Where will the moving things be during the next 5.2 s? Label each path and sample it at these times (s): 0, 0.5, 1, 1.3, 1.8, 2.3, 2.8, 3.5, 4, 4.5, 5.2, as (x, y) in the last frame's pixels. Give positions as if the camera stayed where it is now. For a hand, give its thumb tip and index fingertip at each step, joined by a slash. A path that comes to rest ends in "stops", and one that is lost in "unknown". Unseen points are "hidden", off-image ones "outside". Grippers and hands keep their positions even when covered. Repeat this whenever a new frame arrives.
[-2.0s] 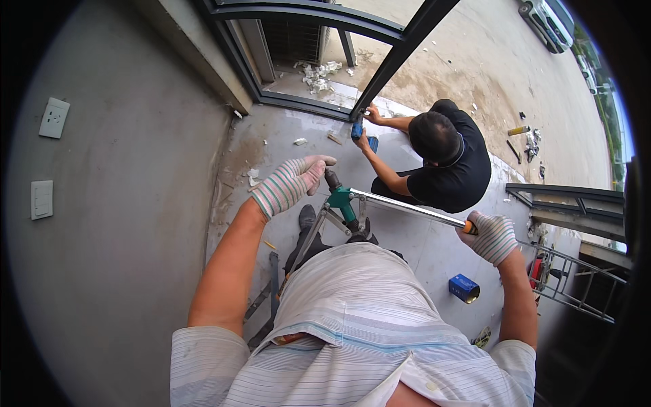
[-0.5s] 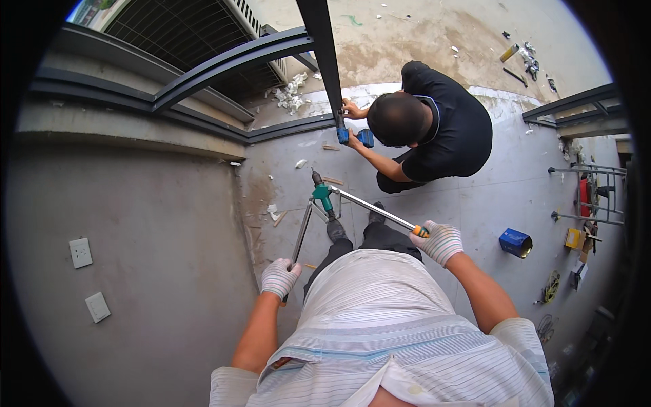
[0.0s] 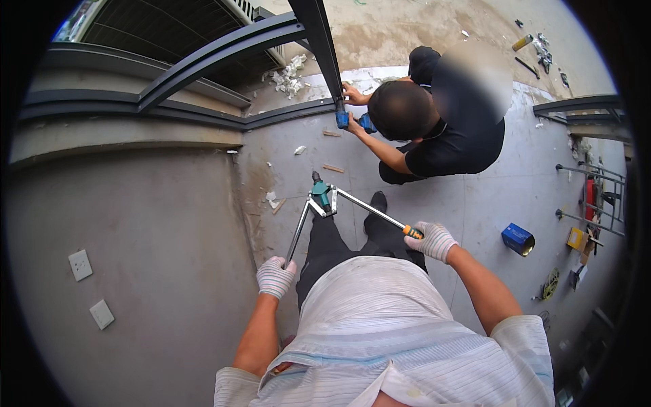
green long-handled rivet gun: (320, 190) (320, 158) (333, 129) (337, 118) (339, 112) (340, 110) (341, 110) (343, 111) (342, 110) (329, 180) (328, 249)
left hand: (294, 263)/(284, 268) (282, 210)/(272, 215) (297, 165)/(289, 168) (308, 152)/(300, 157) (311, 146)/(303, 150) (314, 155)/(304, 161) (338, 160)/(335, 171) (310, 147)/(298, 155) (334, 156)/(332, 168) (281, 200)/(275, 198) (295, 246)/(290, 245)
right hand: (407, 240)/(416, 235) (380, 215)/(392, 221) (376, 178)/(382, 183) (376, 164)/(383, 169) (377, 157)/(384, 161) (382, 150)/(389, 155) (359, 159)/(362, 168) (384, 148)/(390, 153) (361, 154)/(365, 165) (379, 205)/(386, 204) (392, 225)/(399, 222)

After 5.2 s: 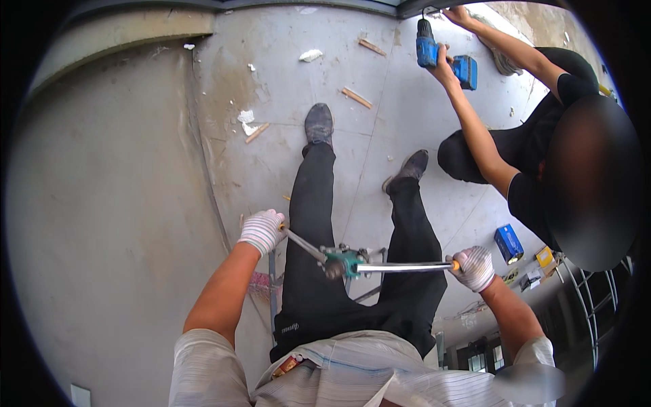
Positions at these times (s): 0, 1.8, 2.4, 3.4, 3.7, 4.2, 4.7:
green long-handled rivet gun: (345, 264) (356, 229) (357, 228) (369, 161) (386, 108) (404, 37) (409, 30)
left hand: (285, 229)/(277, 224) (337, 169)/(346, 164) (353, 174)/(359, 171) (295, 199)/(293, 200) (311, 152)/(298, 150) (326, 72)/(314, 71) (335, 67)/(321, 66)
right hand: (447, 260)/(459, 263) (455, 262)/(464, 260) (455, 262)/(464, 259) (446, 234)/(455, 237) (441, 200)/(448, 206) (430, 127)/(433, 136) (438, 118)/(440, 126)

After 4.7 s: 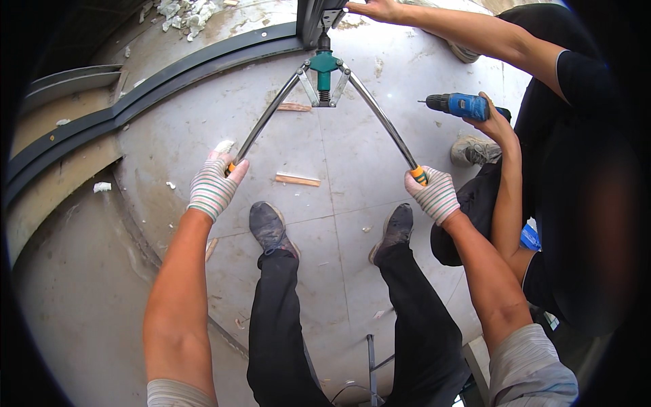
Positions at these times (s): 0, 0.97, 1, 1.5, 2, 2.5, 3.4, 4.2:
green long-handled rivet gun: (323, 64) (328, 53) (328, 53) (325, 57) (330, 54) (305, 157) outside outside
left hand: (247, 165)/(234, 167) (353, 205)/(346, 223) (343, 207)/(334, 224) (246, 185)/(230, 197) (329, 197)/(322, 221) (308, 320)/(299, 332) outside outside
right hand: (407, 174)/(413, 181) (361, 189)/(366, 207) (369, 185)/(375, 202) (414, 149)/(429, 163) (382, 169)/(388, 199) (382, 293)/(395, 313) outside outside

